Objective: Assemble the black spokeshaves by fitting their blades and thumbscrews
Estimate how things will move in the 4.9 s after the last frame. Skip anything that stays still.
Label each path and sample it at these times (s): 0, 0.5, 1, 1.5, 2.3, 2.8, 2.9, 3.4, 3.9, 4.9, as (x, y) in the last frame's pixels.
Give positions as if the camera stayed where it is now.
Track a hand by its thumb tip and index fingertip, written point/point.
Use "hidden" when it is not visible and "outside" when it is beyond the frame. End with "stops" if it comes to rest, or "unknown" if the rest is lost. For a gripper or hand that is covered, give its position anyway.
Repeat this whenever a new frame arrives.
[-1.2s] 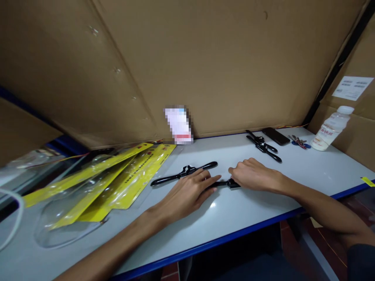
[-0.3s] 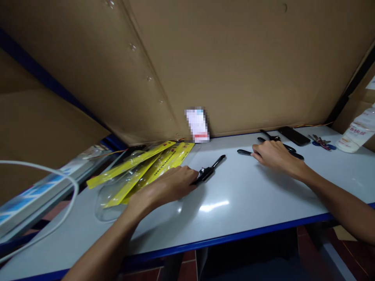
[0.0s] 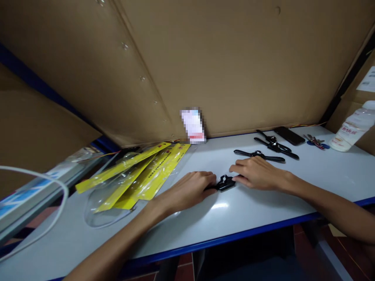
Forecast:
black spokeshave: (225, 183) (230, 181) (232, 181) (233, 179) (232, 180) (231, 180) (232, 180) (234, 181) stops
left hand: (213, 189)/(210, 191) (224, 184)/(224, 185) (223, 182)/(226, 183) (223, 183)/(225, 184) (224, 182)/(225, 184) stops
right hand: (236, 176)/(235, 174) (235, 176)/(238, 179) (233, 173)/(238, 178) (234, 169)/(232, 170) (233, 173)/(230, 175) (234, 173)/(229, 176) (233, 172)/(229, 175) (233, 176)/(236, 177) (233, 174)/(238, 181) (234, 178)/(240, 178)

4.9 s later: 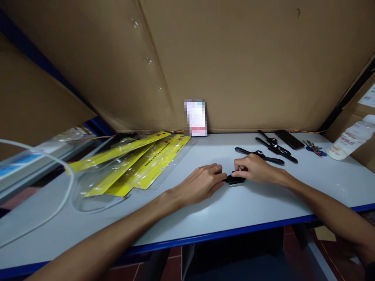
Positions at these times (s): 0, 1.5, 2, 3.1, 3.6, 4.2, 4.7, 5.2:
black spokeshave: (234, 180) (236, 179) (237, 179) (236, 178) (236, 178) (234, 180) (235, 180) (220, 159)
left hand: (225, 181)/(225, 182) (224, 181)/(226, 180) (223, 181)/(225, 181) (224, 181)/(226, 181) (224, 181)/(227, 181) (222, 180)/(224, 182) (220, 181)/(221, 183) (208, 163)/(206, 164)
right hand: (234, 175)/(239, 176) (232, 163)/(240, 172) (231, 167)/(239, 178) (239, 171)/(246, 177) (236, 170)/(239, 175) (231, 175)/(235, 175) (280, 150)/(282, 150) (286, 158)/(285, 156)

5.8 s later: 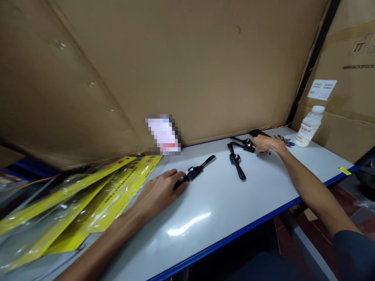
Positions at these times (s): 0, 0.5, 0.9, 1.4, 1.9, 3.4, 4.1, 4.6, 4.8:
black spokeshave: (235, 159) (235, 159) (235, 159) (235, 159) (235, 159) (230, 153) stops
black spokeshave: (194, 173) (194, 172) (201, 153) stops
black spokeshave: (249, 148) (247, 144) (223, 167) (210, 187) (216, 183) stops
left hand: (184, 181)/(184, 180) (180, 182)/(182, 181) (178, 169)/(182, 164) (192, 179)/(197, 182) (201, 191)/(205, 186) (202, 191)/(211, 181) stops
right hand: (258, 154)/(259, 154) (256, 150)/(257, 152) (242, 168)/(244, 169) (232, 184)/(230, 187) (238, 162)/(244, 162) (216, 182)/(218, 177) (218, 178)/(219, 178) (226, 178)/(225, 187) (228, 177)/(227, 185)

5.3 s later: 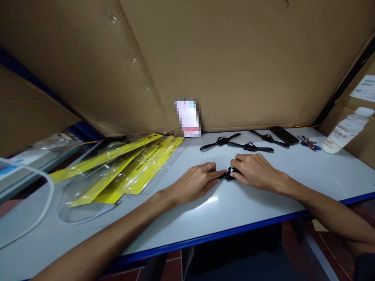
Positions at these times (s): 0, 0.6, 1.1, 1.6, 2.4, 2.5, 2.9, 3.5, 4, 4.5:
right hand: (234, 172)/(235, 170) (231, 167)/(233, 170) (232, 166)/(226, 166) (236, 173)/(231, 171) (233, 167)/(233, 171) (235, 166)/(235, 172) (231, 166)/(233, 172) (231, 173)/(227, 170) (230, 166)/(227, 169) (233, 173)/(230, 172)

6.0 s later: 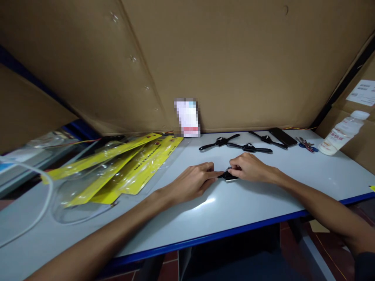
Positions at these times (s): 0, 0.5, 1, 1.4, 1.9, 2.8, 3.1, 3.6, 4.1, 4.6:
right hand: (230, 171)/(238, 176) (229, 170)/(239, 177) (229, 173)/(235, 175) (231, 170)/(238, 174) (229, 173)/(232, 177) (231, 165)/(236, 170) (231, 174)/(234, 177) (234, 166)/(235, 172) (229, 173)/(233, 175) (239, 180)/(240, 175)

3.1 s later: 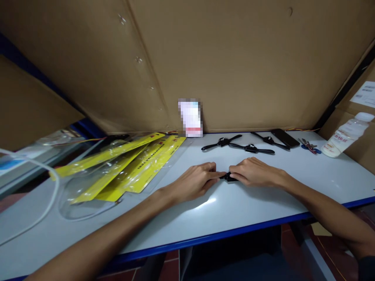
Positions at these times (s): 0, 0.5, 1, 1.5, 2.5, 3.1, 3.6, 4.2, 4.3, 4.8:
black spokeshave: (232, 177) (233, 176) (232, 176) (233, 176) (231, 181) (229, 177) (218, 160) stops
left hand: (216, 178)/(227, 174) (216, 177)/(226, 174) (214, 178)/(226, 173) (216, 178)/(224, 175) (219, 182)/(216, 188) (218, 179)/(218, 180) (209, 167)/(216, 156) (208, 167)/(218, 157) (208, 167)/(219, 158) (207, 166)/(214, 153)
right hand: (232, 174)/(236, 178) (235, 167)/(237, 172) (230, 173)/(234, 176) (241, 181)/(241, 175) (239, 188)/(242, 181) (285, 132)/(287, 133) (280, 148)/(277, 146) stops

